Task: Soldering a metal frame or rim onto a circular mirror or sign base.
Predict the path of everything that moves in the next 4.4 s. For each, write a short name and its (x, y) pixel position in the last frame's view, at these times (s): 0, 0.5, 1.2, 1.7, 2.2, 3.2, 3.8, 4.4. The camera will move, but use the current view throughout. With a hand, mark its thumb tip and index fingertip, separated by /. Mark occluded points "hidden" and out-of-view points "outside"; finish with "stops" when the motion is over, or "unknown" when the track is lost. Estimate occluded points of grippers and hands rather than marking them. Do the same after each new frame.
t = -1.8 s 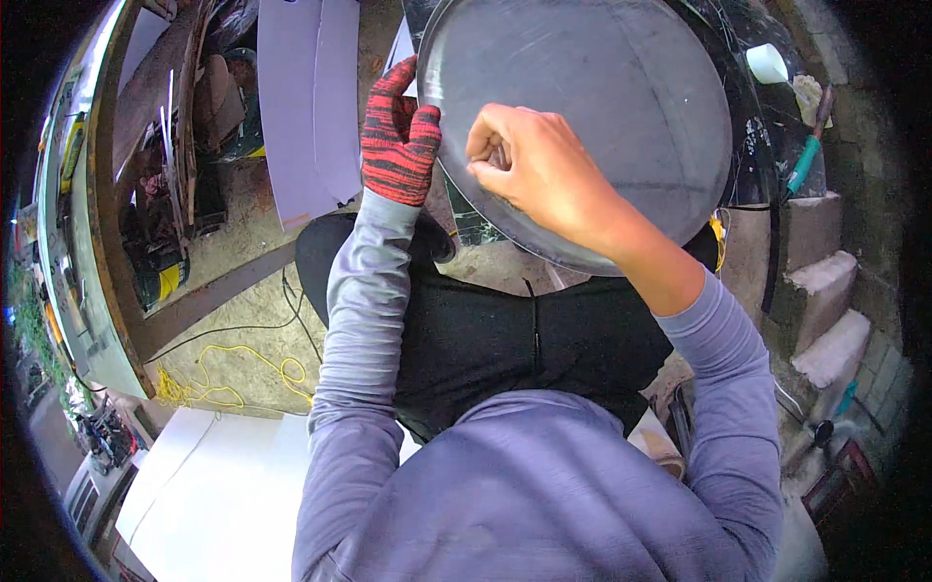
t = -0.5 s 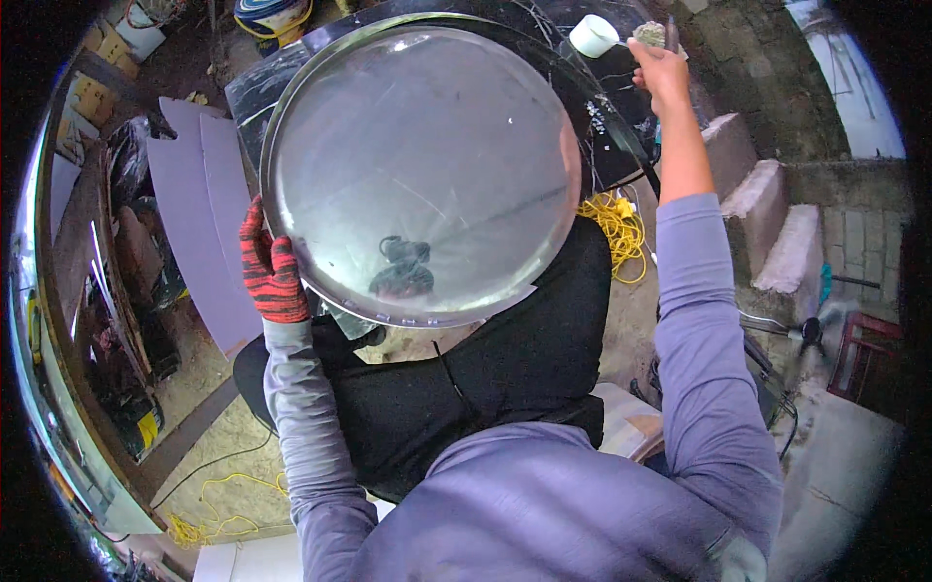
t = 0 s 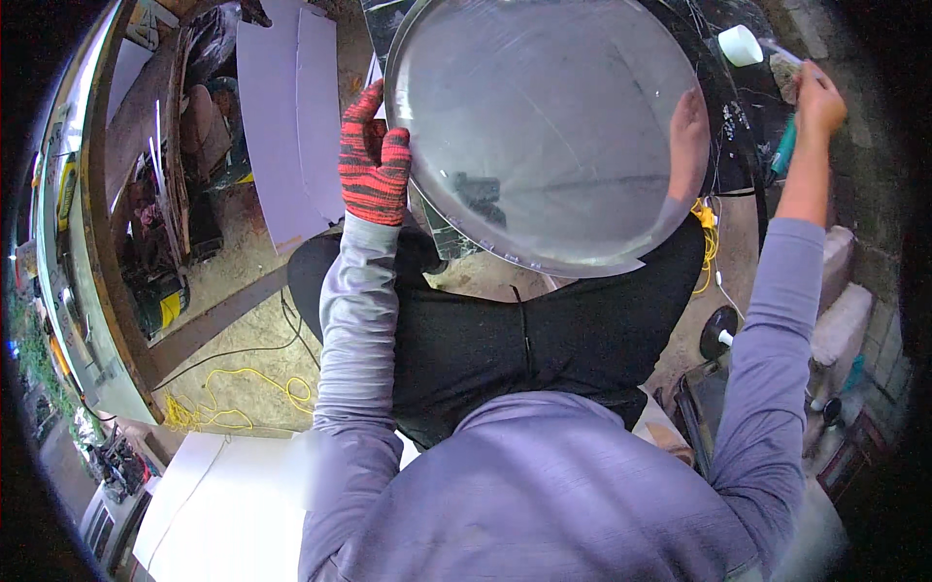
thin metal flux brush: (785, 54) (574, 84) (457, 154) (451, 150) (461, 150) (467, 153) (792, 55) (773, 68)
right hand: (800, 62)/(802, 67) (607, 71)/(594, 61) (481, 131)/(473, 127) (476, 123)/(468, 116) (486, 124)/(477, 120) (492, 128)/(478, 126) (818, 67)/(814, 60) (810, 94)/(813, 108)

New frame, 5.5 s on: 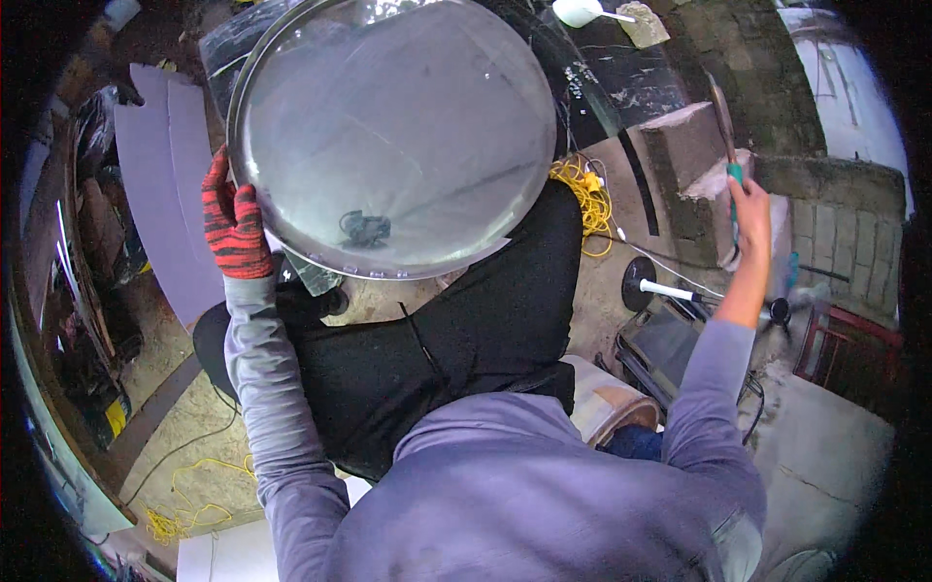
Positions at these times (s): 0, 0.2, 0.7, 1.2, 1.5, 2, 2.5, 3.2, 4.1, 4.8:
soldering iron with teal handle: (734, 166) (730, 188) (443, 231) (324, 296) (354, 264) (430, 233) (443, 236) (449, 241) (453, 245) (459, 249)
right hand: (727, 178)/(726, 185) (732, 201)/(726, 202) (552, 243)/(542, 209) (523, 242)/(512, 207) (519, 251)/(501, 211) (514, 261)/(494, 220) (513, 268)/(490, 224) (515, 276)/(490, 223) (512, 283)/(488, 227) (519, 286)/(493, 230)

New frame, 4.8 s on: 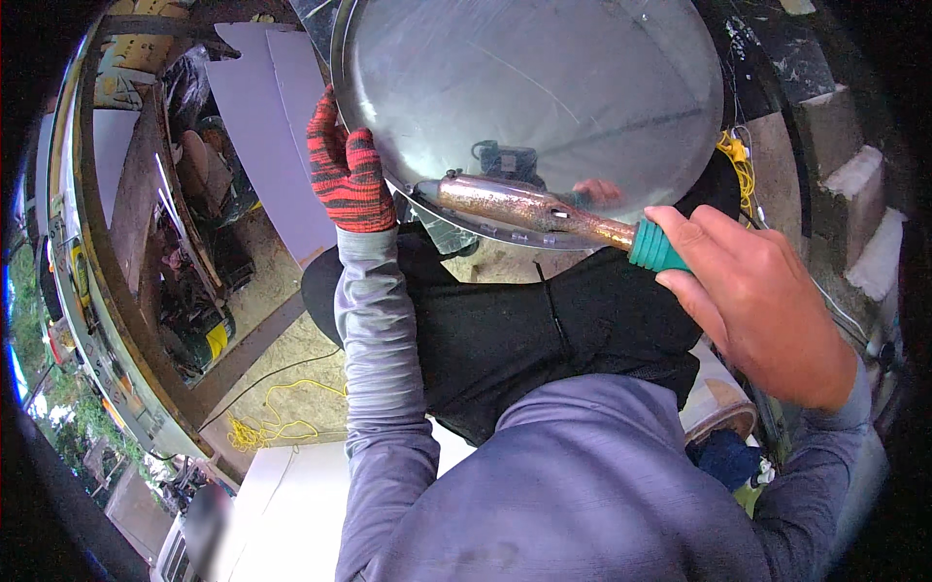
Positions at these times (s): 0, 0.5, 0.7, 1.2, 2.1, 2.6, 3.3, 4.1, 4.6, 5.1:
soldering iron with teal handle: (632, 240) (630, 227) (627, 226) (624, 220) (657, 204) (644, 218) (767, 163) (882, 200) (860, 126) (815, 48)
right hand: (681, 284)/(662, 210) (680, 269)/(660, 196) (678, 270)/(658, 199) (676, 266)/(653, 191) (703, 245)/(686, 172) (692, 260)/(674, 189) (786, 205)/(783, 155) (879, 214)/(871, 214) (857, 135)/(861, 130) (812, 53)/(812, 56)

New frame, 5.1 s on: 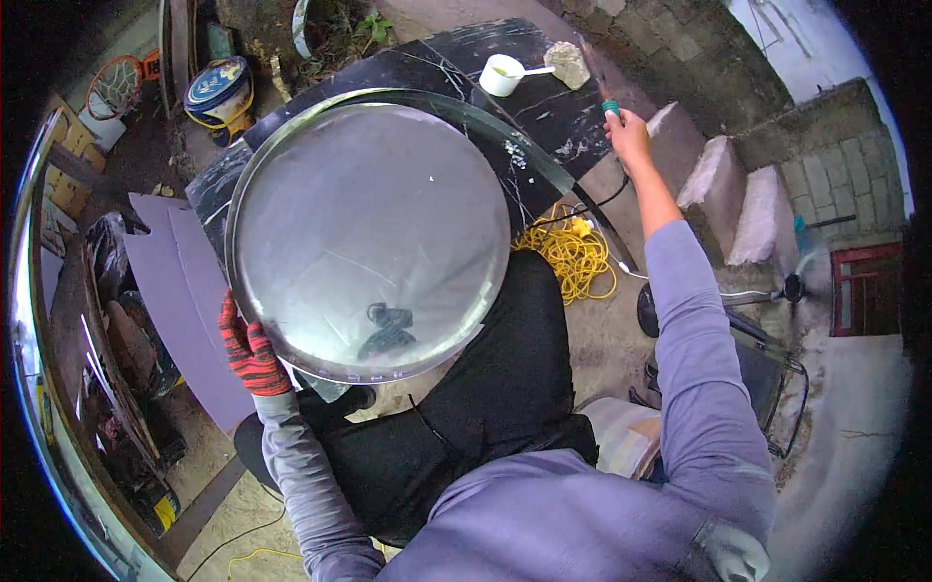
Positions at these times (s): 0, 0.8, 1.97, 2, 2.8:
soldering iron with teal handle: (609, 103) (588, 103) (590, 116) stops
left hand: (252, 322)/(230, 296) (261, 318)/(233, 292) (258, 348)/(226, 331) (260, 360)/(226, 343) (273, 512)/(245, 506)
right hand: (604, 111)/(608, 112) (579, 110)/(590, 113) (526, 256)/(513, 224) (507, 273)/(493, 241) (389, 445)/(365, 421)

